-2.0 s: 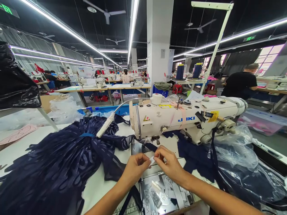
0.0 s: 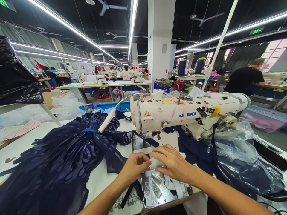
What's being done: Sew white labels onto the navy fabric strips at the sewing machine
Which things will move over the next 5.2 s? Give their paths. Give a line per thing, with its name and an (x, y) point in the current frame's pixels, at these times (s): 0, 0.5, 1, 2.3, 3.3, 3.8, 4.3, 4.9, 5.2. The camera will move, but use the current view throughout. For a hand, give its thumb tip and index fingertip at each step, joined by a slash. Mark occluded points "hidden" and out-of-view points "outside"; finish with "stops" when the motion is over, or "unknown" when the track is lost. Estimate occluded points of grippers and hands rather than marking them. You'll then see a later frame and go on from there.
white garment label: (152, 161) (154, 165) (152, 163) (160, 151) (144, 157) (143, 162) hidden hidden hidden
navy fabric strip: hidden hidden hidden (144, 160) (140, 156) (140, 159) (150, 148) (143, 156) (142, 157)
small navy fabric tab: hidden hidden hidden hidden hidden hidden hidden (152, 150) (151, 156)
left hand: (153, 162)/(149, 166) (156, 164)/(152, 169) (154, 163)/(150, 167) (142, 159)/(142, 159) (146, 159)/(144, 162) (144, 164)/(140, 167) (148, 149)/(146, 154) (142, 159)/(140, 161) (140, 160)/(138, 163)
right hand: (155, 167)/(151, 157) (155, 166)/(153, 165) (153, 161)/(155, 162) (167, 149)/(168, 152) (147, 155)/(148, 158) (146, 160)/(147, 162) unknown

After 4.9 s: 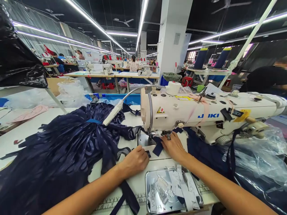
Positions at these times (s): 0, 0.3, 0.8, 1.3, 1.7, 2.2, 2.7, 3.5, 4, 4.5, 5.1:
white garment label: hidden hidden (147, 148) (147, 148) (148, 148) hidden hidden (145, 140) (145, 138) hidden hidden
navy fabric strip: (148, 154) (147, 155) (149, 154) (150, 154) (151, 154) (147, 155) (149, 141) (149, 139) (149, 138) (145, 136) (147, 138)
small navy fabric tab: (158, 148) (156, 154) (154, 153) (153, 153) (154, 153) (154, 146) (151, 139) stops
left hand: (147, 157)/(144, 159) (145, 158)/(143, 160) (146, 156)/(145, 159) (148, 155)/(146, 158) (149, 155)/(147, 158) (143, 160)/(143, 163) (150, 153)/(152, 155) (150, 150)/(153, 151) (150, 147)/(152, 149) (136, 141)/(143, 140) (149, 145)/(148, 147)
right hand: (163, 142)/(159, 141) (155, 154)/(156, 153) (156, 150)/(156, 154) (155, 150)/(155, 155) (154, 154)/(151, 156) (158, 155)/(152, 154) (160, 146)/(153, 143) (160, 144)/(152, 141) (161, 142)/(152, 139) (155, 149)/(151, 145) (156, 146)/(151, 145)

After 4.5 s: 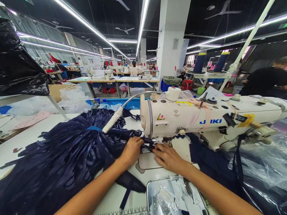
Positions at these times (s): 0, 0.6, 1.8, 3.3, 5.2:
navy fabric strip: (146, 142) (148, 144) (149, 143) (143, 135) (137, 137)
small navy fabric tab: (152, 146) (152, 146) (152, 145) (154, 148) (158, 149)
left hand: (137, 148)/(144, 146) (150, 152)/(149, 154) (142, 151)/(151, 151) (145, 145)/(147, 145) unknown
right hand: (157, 157)/(153, 152) (158, 153)/(152, 152) (157, 154)/(152, 149) (163, 156)/(160, 157) (164, 153)/(161, 149)

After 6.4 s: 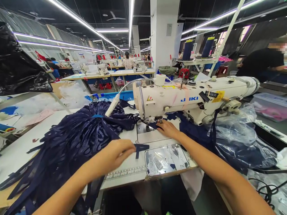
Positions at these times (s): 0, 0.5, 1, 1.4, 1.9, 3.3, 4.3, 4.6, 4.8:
white garment label: hidden hidden (160, 145) (145, 138) (143, 137) (143, 132) hidden hidden hidden
navy fabric strip: (140, 148) (142, 148) (143, 136) (143, 135) (142, 135) (141, 137) (145, 138) (146, 136) (145, 135)
small navy fabric tab: hidden hidden hidden hidden hidden hidden (157, 131) (153, 125) (152, 128)
right hand: (158, 128)/(157, 127) (156, 159)/(154, 156) (162, 142)/(163, 144) (148, 134)/(151, 134) (147, 133)/(150, 133) (172, 118)/(173, 119) (158, 135)/(157, 132) (155, 132)/(156, 133) (153, 131)/(154, 133)

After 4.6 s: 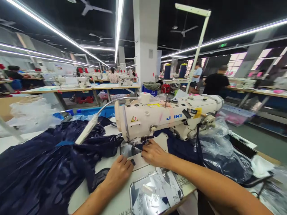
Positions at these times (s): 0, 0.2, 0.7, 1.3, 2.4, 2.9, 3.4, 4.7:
white garment label: hidden hidden (131, 159) (132, 159) hidden hidden (127, 149) (128, 148)
navy fabric strip: (132, 162) (132, 160) (134, 162) (135, 163) (134, 151) (134, 150) (134, 149) (131, 150)
small navy fabric tab: (141, 147) (140, 150) (137, 160) (138, 160) (135, 149) (135, 149) (135, 148) (134, 151)
left hand: (129, 164)/(129, 169) (127, 162)/(129, 167) (131, 165)/(130, 168) (132, 165)/(130, 170) (137, 162)/(137, 164) (136, 161)/(138, 161) (137, 157)/(138, 158) (127, 164)/(133, 157)
right hand: (143, 156)/(145, 157) (141, 155)/(142, 157) (138, 158)/(140, 162) (137, 159)/(136, 163) (143, 154)/(136, 154) (142, 153)/(136, 152) (142, 151)/(136, 150) (139, 160)/(135, 156)

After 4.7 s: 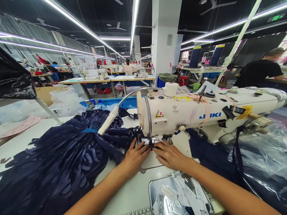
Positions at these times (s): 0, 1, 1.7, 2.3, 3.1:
navy fabric strip: (149, 145) (145, 140) (141, 134) (139, 131) (136, 129)
left hand: (144, 157)/(151, 151) (142, 149)/(143, 144) (144, 147)/(148, 142) (146, 144)/(148, 141) (146, 142)/(145, 141)
right hand: (157, 156)/(153, 151) (156, 152)/(157, 145) (164, 154)/(161, 157) (161, 153)/(159, 157) (166, 144)/(161, 146)

